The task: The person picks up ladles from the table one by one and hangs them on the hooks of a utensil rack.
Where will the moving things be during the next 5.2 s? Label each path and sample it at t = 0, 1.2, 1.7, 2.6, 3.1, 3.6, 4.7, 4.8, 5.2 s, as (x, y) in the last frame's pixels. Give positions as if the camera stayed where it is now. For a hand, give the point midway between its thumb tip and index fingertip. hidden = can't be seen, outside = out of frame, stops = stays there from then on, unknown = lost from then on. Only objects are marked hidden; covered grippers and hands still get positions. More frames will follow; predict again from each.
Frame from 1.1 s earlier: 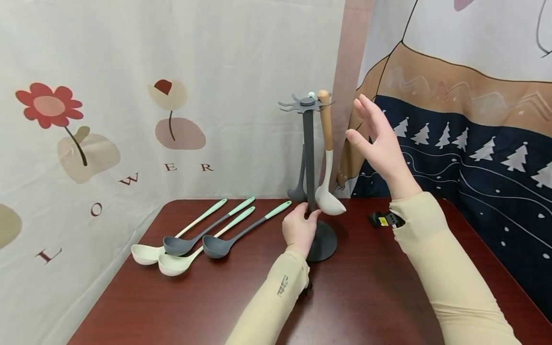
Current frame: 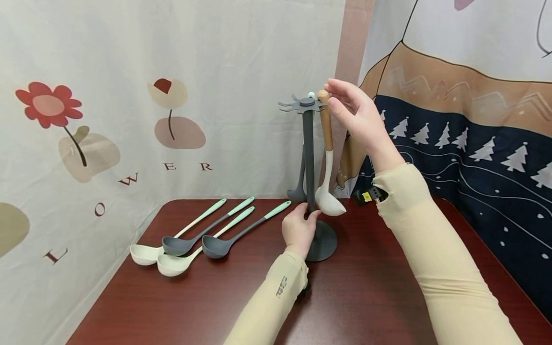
left hand: (309, 210) (306, 212) (299, 217) (283, 214) (273, 215) (267, 217) (253, 227) (252, 227) (247, 224)

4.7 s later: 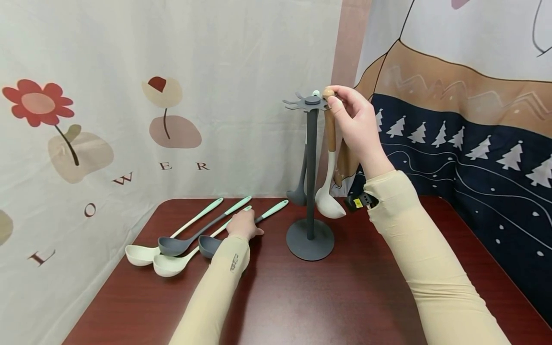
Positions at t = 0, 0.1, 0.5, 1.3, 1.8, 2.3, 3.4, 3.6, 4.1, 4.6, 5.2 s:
gray ladle with mint handle: (240, 232) (240, 232) (240, 232) (241, 231) (246, 222) (253, 214) (256, 209) (258, 207) (263, 197) (266, 187) (267, 175)
left hand: (252, 227) (250, 227) (245, 225) (244, 225) (248, 217) (252, 211) (253, 205) (254, 204) (258, 195) (261, 187) (264, 178)

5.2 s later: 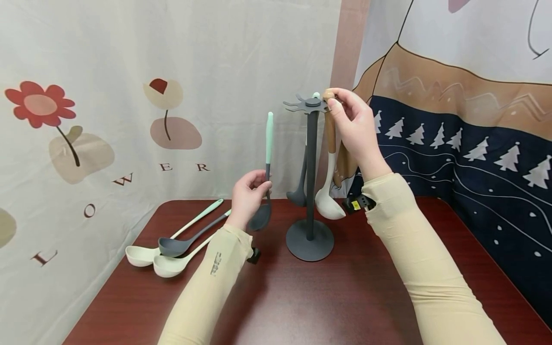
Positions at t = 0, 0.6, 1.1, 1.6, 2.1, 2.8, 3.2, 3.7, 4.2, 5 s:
gray ladle with mint handle: (267, 176) (269, 165) (274, 162) (280, 163) (284, 165) stops
left hand: (264, 179) (267, 168) (270, 167) (276, 167) (280, 170) (282, 171) (281, 173) (272, 176) (262, 181) (250, 191)

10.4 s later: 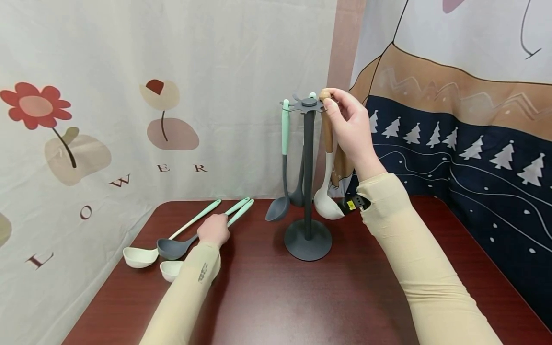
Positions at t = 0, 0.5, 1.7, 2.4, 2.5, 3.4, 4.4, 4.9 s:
cream ladle with mint handle: (211, 241) (221, 234) (236, 216) (243, 209) (243, 209) (247, 200) (256, 192) (263, 183)
left hand: (217, 230) (226, 225) (237, 205) (241, 198) (240, 197) (243, 190) (251, 182) (258, 174)

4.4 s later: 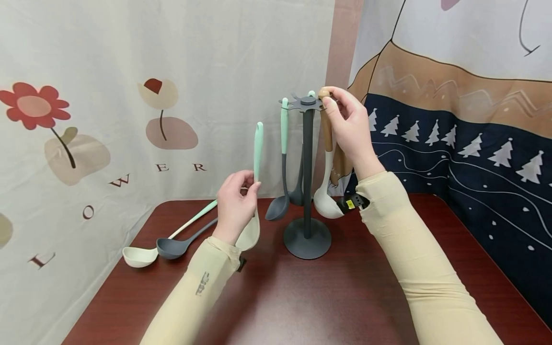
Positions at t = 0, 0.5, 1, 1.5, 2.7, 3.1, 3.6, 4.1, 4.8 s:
cream ladle with mint handle: (255, 191) (263, 182) (266, 178) (271, 177) (278, 177) (283, 178) (286, 178) (289, 178) (292, 178)
left hand: (250, 181) (258, 173) (261, 169) (266, 168) (274, 167) (279, 168) (283, 170) (280, 168) (261, 172)

